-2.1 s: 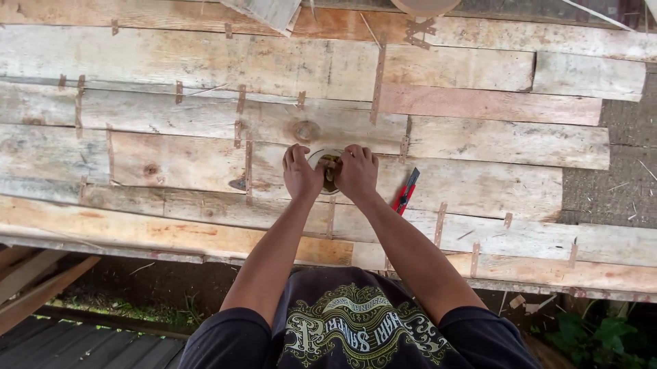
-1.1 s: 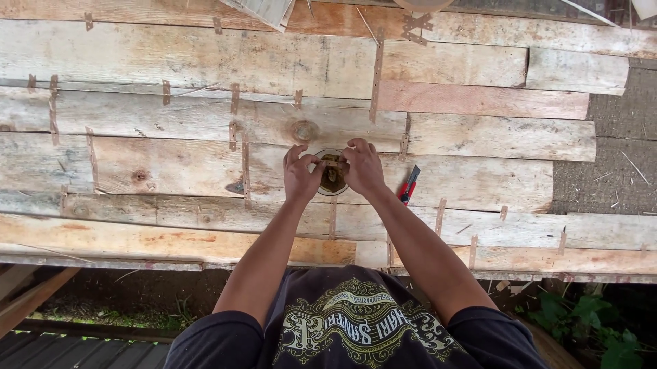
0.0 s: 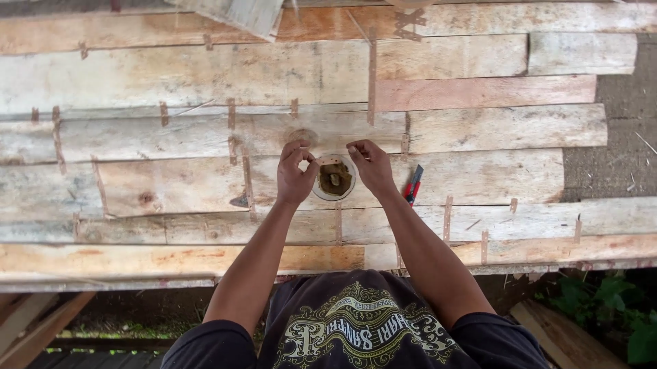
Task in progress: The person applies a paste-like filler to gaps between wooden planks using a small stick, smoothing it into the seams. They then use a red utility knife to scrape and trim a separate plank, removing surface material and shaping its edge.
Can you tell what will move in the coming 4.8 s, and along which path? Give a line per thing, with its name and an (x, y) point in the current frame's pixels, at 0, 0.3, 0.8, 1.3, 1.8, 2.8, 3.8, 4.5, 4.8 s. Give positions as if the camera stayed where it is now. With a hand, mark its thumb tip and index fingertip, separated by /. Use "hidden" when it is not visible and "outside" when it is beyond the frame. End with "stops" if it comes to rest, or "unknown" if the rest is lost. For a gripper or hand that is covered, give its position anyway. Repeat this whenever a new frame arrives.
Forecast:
short brown tape strip: (352, 144) (367, 130) (406, 107) (402, 113) (401, 113) (407, 113) (403, 122) stops
left hand: (311, 160)/(311, 164) (358, 122)/(353, 125) (404, 98)/(398, 93) (404, 104)/(399, 99) (402, 105)/(398, 100) (408, 93)/(415, 80) (402, 116)/(406, 85) (401, 123)/(407, 78) (402, 124)/(407, 79)
right hand: (352, 147)/(349, 147) (374, 139)/(375, 141) (411, 113)/(407, 118) (405, 124)/(405, 129) (404, 124)/(405, 130) (404, 124)/(413, 125) (403, 127)/(413, 130) (406, 116)/(419, 124) (415, 117)/(419, 122)

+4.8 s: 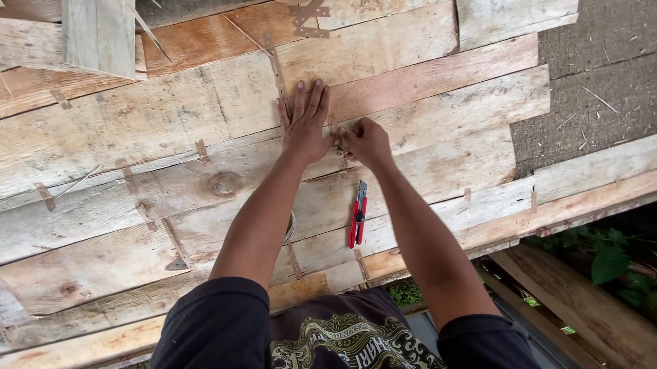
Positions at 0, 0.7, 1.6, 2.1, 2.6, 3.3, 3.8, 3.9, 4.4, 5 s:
left hand: (334, 140)/(327, 88) (336, 138)/(327, 87) (340, 135)/(329, 86) (311, 125)/(307, 101) (247, 199)/(244, 186) (276, 173)/(279, 162) (341, 179)/(339, 159) (341, 175)/(339, 153) (337, 160)/(339, 161) (337, 157)/(340, 157)
right hand: (345, 133)/(352, 137) (336, 151)/(356, 144) (347, 149)/(356, 143) (345, 148)/(346, 143) (275, 228)/(277, 223) (283, 222)/(291, 223) (353, 151)/(356, 145) (351, 151)/(354, 146) (351, 150)/(354, 145) (347, 159)/(346, 155)

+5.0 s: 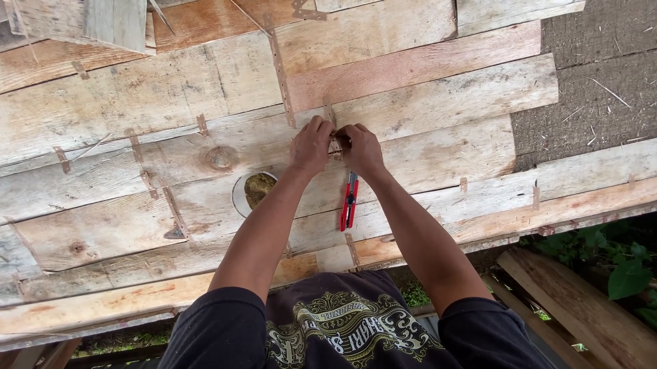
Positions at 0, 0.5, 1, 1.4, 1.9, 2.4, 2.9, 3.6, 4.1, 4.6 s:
left hand: (328, 134)/(330, 133) (328, 138)/(330, 132) (327, 140)/(328, 128) (337, 160)/(335, 130) (342, 162)/(334, 126) (339, 158)/(333, 124) (345, 166)/(333, 125) (341, 165)/(333, 124) (330, 156)/(334, 125) (339, 185)/(332, 126)
right hand: (339, 138)/(338, 134) (342, 149)/(340, 145) (343, 120)/(344, 117) (354, 117)/(352, 116) stops

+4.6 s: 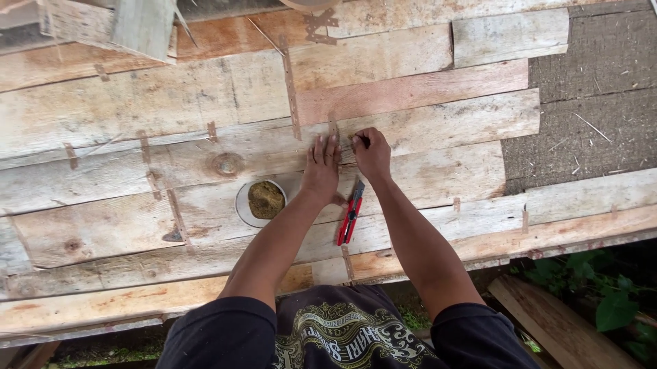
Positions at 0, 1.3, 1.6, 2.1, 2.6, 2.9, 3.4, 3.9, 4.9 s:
white bowl with brown filling: (262, 202) (269, 199) (292, 217) (306, 224) (317, 221) (366, 200) (398, 190) (404, 192) (358, 201)
red utility knife: (350, 213) (358, 200) (359, 217) (345, 246) (348, 225) (404, 206) (446, 194) (442, 195) (446, 200)
left hand: (341, 201)/(338, 146) (258, 229)/(241, 211) (272, 250)/(262, 224) (287, 256)/(274, 238) (301, 248)/(292, 230) (366, 230)/(348, 214) (406, 217)/(385, 211) (403, 213)/(390, 203) (396, 215)/(389, 208)
right hand: (358, 135)/(358, 135) (336, 225)/(346, 207) (349, 231)/(349, 225) (337, 264)/(351, 238) (335, 235)/(342, 222) (396, 212)/(402, 201) (446, 208)/(454, 190) (451, 216)/(454, 196) (446, 214)/(451, 197)

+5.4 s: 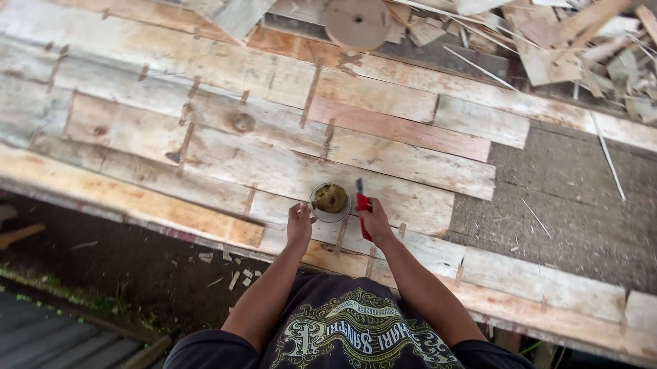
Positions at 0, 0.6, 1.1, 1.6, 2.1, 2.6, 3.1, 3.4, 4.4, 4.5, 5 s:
red utility knife: (363, 209) (390, 209) (343, 202) (313, 115) (308, 32) outside (326, 1) (322, 17) (265, 148) (253, 134) outside
short grey veneer piece: (244, 14) (244, 14) (244, 14) (244, 14) (244, 14) outside outside hidden hidden hidden hidden
left hand: (303, 202)/(301, 207) (286, 210)/(290, 223) (264, 170)/(267, 169) (237, 85)/(242, 85) (239, 9)/(234, 9) (251, 6)/outside (249, 8)/outside (216, 20)/(204, 10) (155, 143)/(163, 145) (145, 126)/(153, 127) outside
right hand: (360, 213)/(362, 200) (381, 198)/(382, 200) (335, 188)/(338, 190) (299, 102)/(303, 107) (301, 11)/(304, 17) outside outside outside/(325, 2) (257, 128)/(261, 132) (247, 113)/(251, 117) outside

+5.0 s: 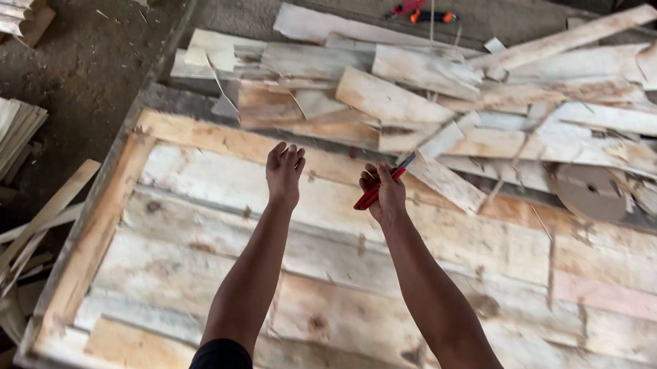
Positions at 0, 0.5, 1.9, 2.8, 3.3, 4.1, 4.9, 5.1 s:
red utility knife: (383, 182) (339, 103) (331, 121) (379, 261) (338, 206) (298, 150) (306, 128) (319, 153)
wide veneer sheet with dark green stain: (316, 64) (313, 59) (220, 81) (285, 197) (236, 216) stops
long veneer strip with ragged brown end: (249, 56) (249, 56) (142, 112) (252, 116) (252, 116) (252, 88) (246, 87) (246, 87)
long pale veneer sheet with brown knot: hidden hidden hidden hidden hidden (241, 138) (253, 168) (252, 176)
left hand: (293, 146)/(285, 146) (285, 73)/(284, 92) (171, 120)/(185, 102) (215, 191)/(230, 187) (194, 175)/(196, 179) (213, 165)/(210, 159) (228, 216)/(223, 202) (209, 229)/(206, 215)
right hand: (379, 162)/(377, 163) (335, 86)/(333, 91) (315, 101)/(334, 98) (372, 240)/(381, 243) (325, 187)/(330, 187) (284, 127)/(291, 134) (293, 99)/(298, 97) (301, 137)/(311, 135)

